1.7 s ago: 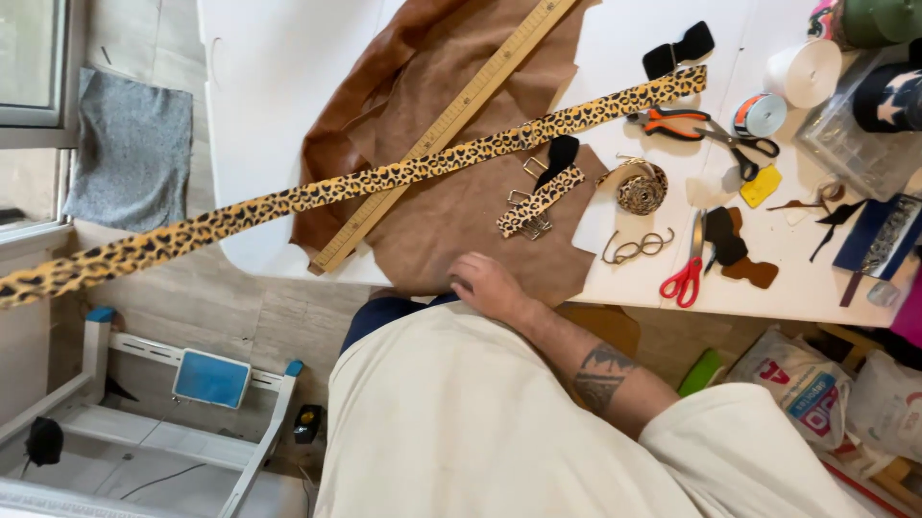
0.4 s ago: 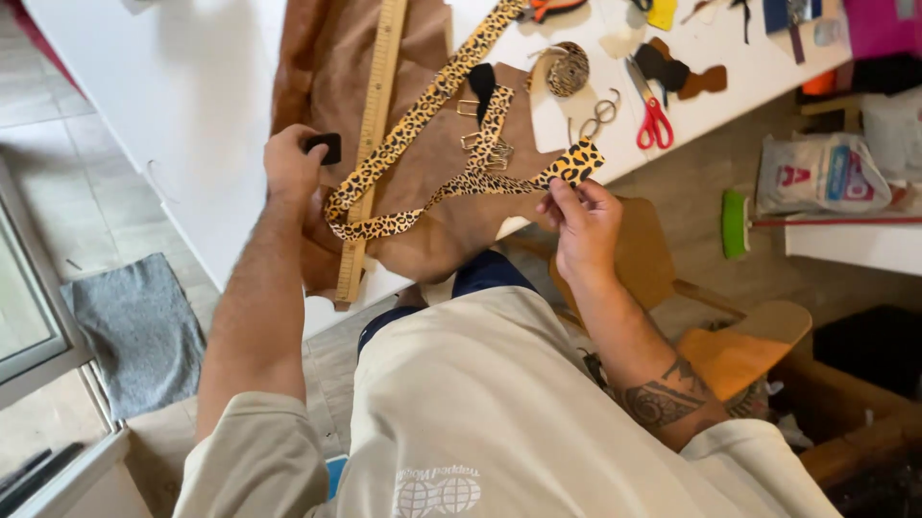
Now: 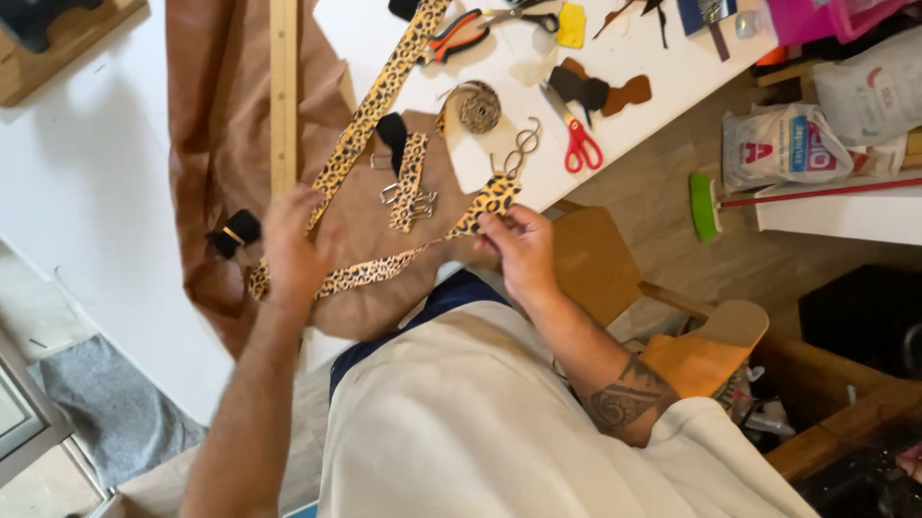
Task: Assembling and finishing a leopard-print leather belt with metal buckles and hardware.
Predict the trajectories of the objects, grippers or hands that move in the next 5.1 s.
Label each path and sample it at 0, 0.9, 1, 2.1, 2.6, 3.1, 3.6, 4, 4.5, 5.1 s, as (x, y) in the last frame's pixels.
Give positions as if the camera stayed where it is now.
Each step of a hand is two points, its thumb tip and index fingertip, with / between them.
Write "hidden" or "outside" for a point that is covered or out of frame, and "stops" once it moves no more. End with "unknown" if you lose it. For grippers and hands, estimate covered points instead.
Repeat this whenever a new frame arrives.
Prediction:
long leopard-print strap: (320, 191) (313, 227) (308, 228) (295, 242) (297, 245) (290, 246) stops
red-handled scissors: (575, 134) (589, 140) (596, 134) (479, 260) (441, 269) (442, 268) (442, 267) (446, 269) (441, 270) (434, 273)
left hand: (341, 230)/(326, 195) (419, 225)/(420, 223) (416, 231)/(415, 229) (393, 255)/(396, 255) (390, 261)/(395, 255) (395, 251)/(402, 256) (398, 245)/(402, 252) (392, 244)/(396, 248) (398, 249)/(401, 259) (391, 255)/(396, 267)
right hand: (484, 214)/(489, 219) (590, 166)/(604, 146) (591, 169)/(602, 148) (481, 295)/(472, 276) (452, 298)/(456, 291) (456, 292)/(447, 283) (454, 289)/(446, 281) (457, 290)/(455, 286) (451, 292)/(450, 288) (443, 296)/(443, 290)

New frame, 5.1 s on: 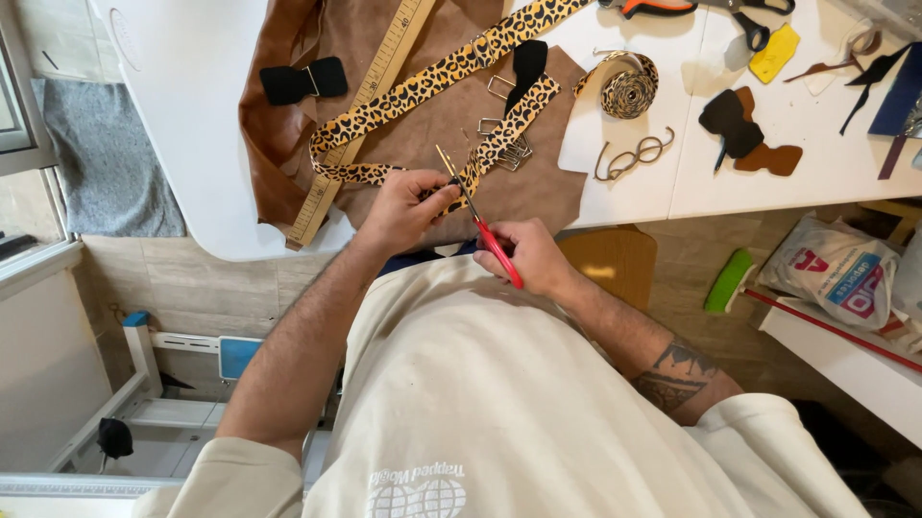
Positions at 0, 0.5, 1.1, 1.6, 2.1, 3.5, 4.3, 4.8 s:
long leopard-print strap: (350, 124) (350, 127) (354, 123) (352, 120) (348, 119) (388, 117) (400, 102) (348, 106)
red-handled scissors: (486, 230) (478, 231) (469, 228) (466, 230) (580, 172) (593, 174) stops
short leopard-print offcut: hidden hidden hidden (424, 136) (424, 136) (614, 161) (798, 83) (798, 83)
left hand: (453, 189)/(452, 204) (446, 197)/(443, 211) (437, 197)/(433, 212) (425, 198)/(428, 206) (355, 160)/(363, 170) (406, 205)/(411, 212) (526, 196)/(527, 202) (433, 230)/(449, 227)
right hand: (481, 256)/(483, 250) (472, 257)/(476, 251) (466, 250)/(475, 247) (464, 257)/(472, 243) (570, 197)/(597, 166) (639, 146)/(639, 147) (516, 191)/(488, 182) (423, 273)/(412, 233)

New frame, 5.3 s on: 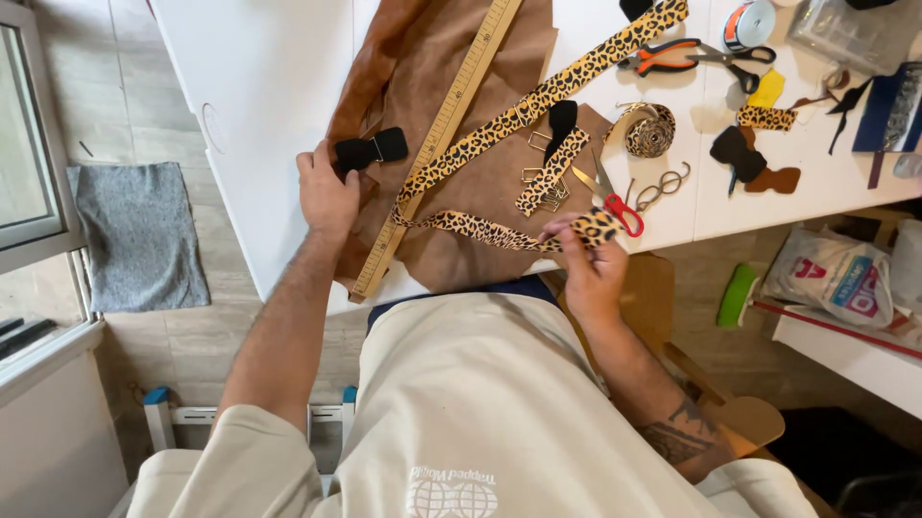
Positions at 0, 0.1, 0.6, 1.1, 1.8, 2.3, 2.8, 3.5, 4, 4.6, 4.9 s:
long leopard-print strap: (429, 173) (432, 169) (450, 154) (465, 149) (307, 337) (387, 243) (383, 221) (357, 224) (417, 215) (494, 189) (549, 167)
banded bundle of black leather tabs: (370, 150) (372, 149) (385, 147) (391, 155) (357, 225) (293, 291) (273, 308) (254, 330) (307, 336) (379, 191) (426, 176)
left hand: (354, 175)/(326, 143) (357, 177)/(330, 143) (381, 154)/(375, 128) (393, 162)/(379, 148) (342, 237)/(346, 220) (281, 313)/(273, 283) (276, 317)/(259, 294) (264, 335)/(251, 322) (307, 343)/(315, 323) (394, 203)/(385, 152) (625, 261)/(630, 205)
right hand: (565, 227)/(549, 229) (608, 229)/(589, 225) (646, 267)/(633, 252) (636, 278)/(613, 264) (547, 453)/(468, 292) (262, 298)/(249, 283) (291, 294)/(280, 284) (309, 329)/(297, 292) (362, 351)/(327, 282) (564, 233)/(567, 252) (619, 235)/(625, 241)

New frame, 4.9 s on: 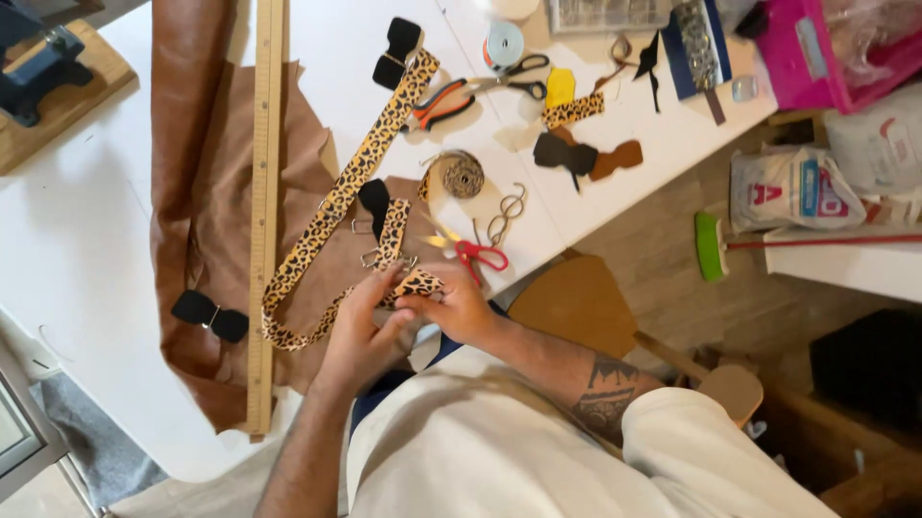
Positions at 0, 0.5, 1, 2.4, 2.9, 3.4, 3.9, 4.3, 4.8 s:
long leopard-print strap: (291, 270) (355, 236) (338, 236) (337, 264) (294, 322) (296, 308) (310, 283) stops
black and red torch lighter: hidden hidden hidden (558, 190) (445, 263) (442, 253) (456, 217) (444, 252) (448, 249)
left hand: (416, 319)/(404, 264) (446, 245)/(444, 243) (373, 264)/(370, 266) (398, 273)/(398, 297) (359, 321)/(353, 302) (360, 316)/(351, 297) (292, 312)/(308, 315) (359, 303)/(351, 284) (378, 293)/(368, 277)
right hand: (396, 299)/(407, 301) (605, 225)/(603, 221) outside (570, 188)/(567, 160) (467, 258)/(443, 235) (464, 235)/(446, 226) (477, 202)/(463, 187) (463, 251)/(452, 220) (466, 245)/(461, 224)

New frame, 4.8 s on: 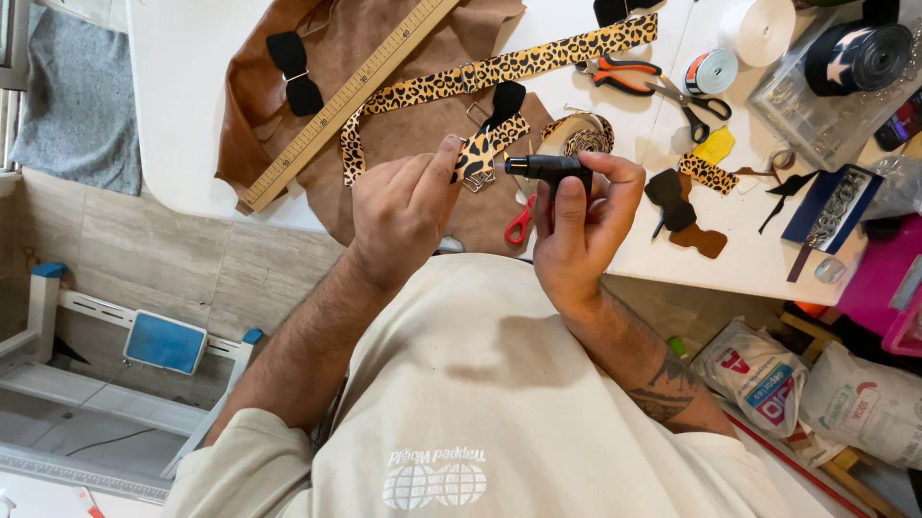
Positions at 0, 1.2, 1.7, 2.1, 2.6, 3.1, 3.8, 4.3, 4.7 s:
long leopard-print strap: (395, 96) (393, 97) (393, 93) (391, 93) (390, 92) (392, 94) (395, 97) (405, 99) (413, 101)
black and red torch lighter: (553, 171) (557, 166) (556, 176) (553, 172) (551, 168) (550, 174) (610, 178) (598, 197) (587, 215)
left hand: (455, 159)/(460, 136) (464, 174)/(471, 151) (462, 171)/(466, 149) (461, 174)/(466, 153) (459, 173)/(464, 154) (457, 173)/(464, 154) (334, 143)/(348, 156) (346, 159)/(338, 178) (344, 98)/(349, 114)
right hand: (576, 179)/(584, 158) (580, 175)/(590, 152) (583, 186)/(589, 161) (581, 182)/(586, 157) (576, 176)/(583, 153) (576, 182)/(582, 157) (620, 186)/(615, 184) (589, 194)/(599, 200) (577, 215)/(587, 218)

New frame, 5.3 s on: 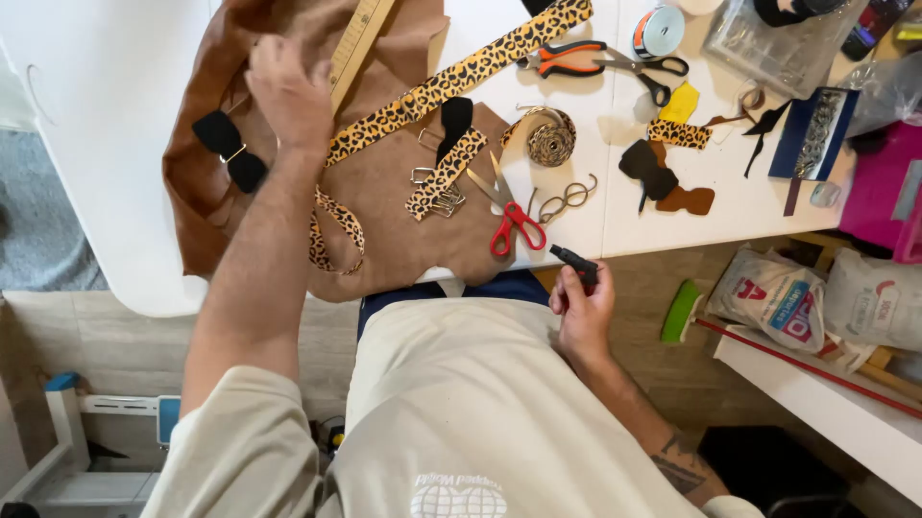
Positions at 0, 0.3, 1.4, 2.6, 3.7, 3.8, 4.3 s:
long leopard-print strap: (353, 140) (357, 144) (363, 122) (342, 149) (411, 146) stops
black and red torch lighter: (576, 265) (616, 237) (604, 207) (607, 217) (512, 170) (508, 165) (505, 166)
left hand: (325, 65)/(308, 46) (497, 182)/(492, 177) (460, 122)/(445, 119) (443, 145)/(435, 122) (428, 166)/(439, 179) stops
right hand: (567, 268)/(576, 264) (607, 238)/(618, 238) (596, 210)/(607, 208) (596, 217)/(610, 215) (539, 179)/(538, 160) (534, 172)/(536, 160) (527, 169)/(532, 161)

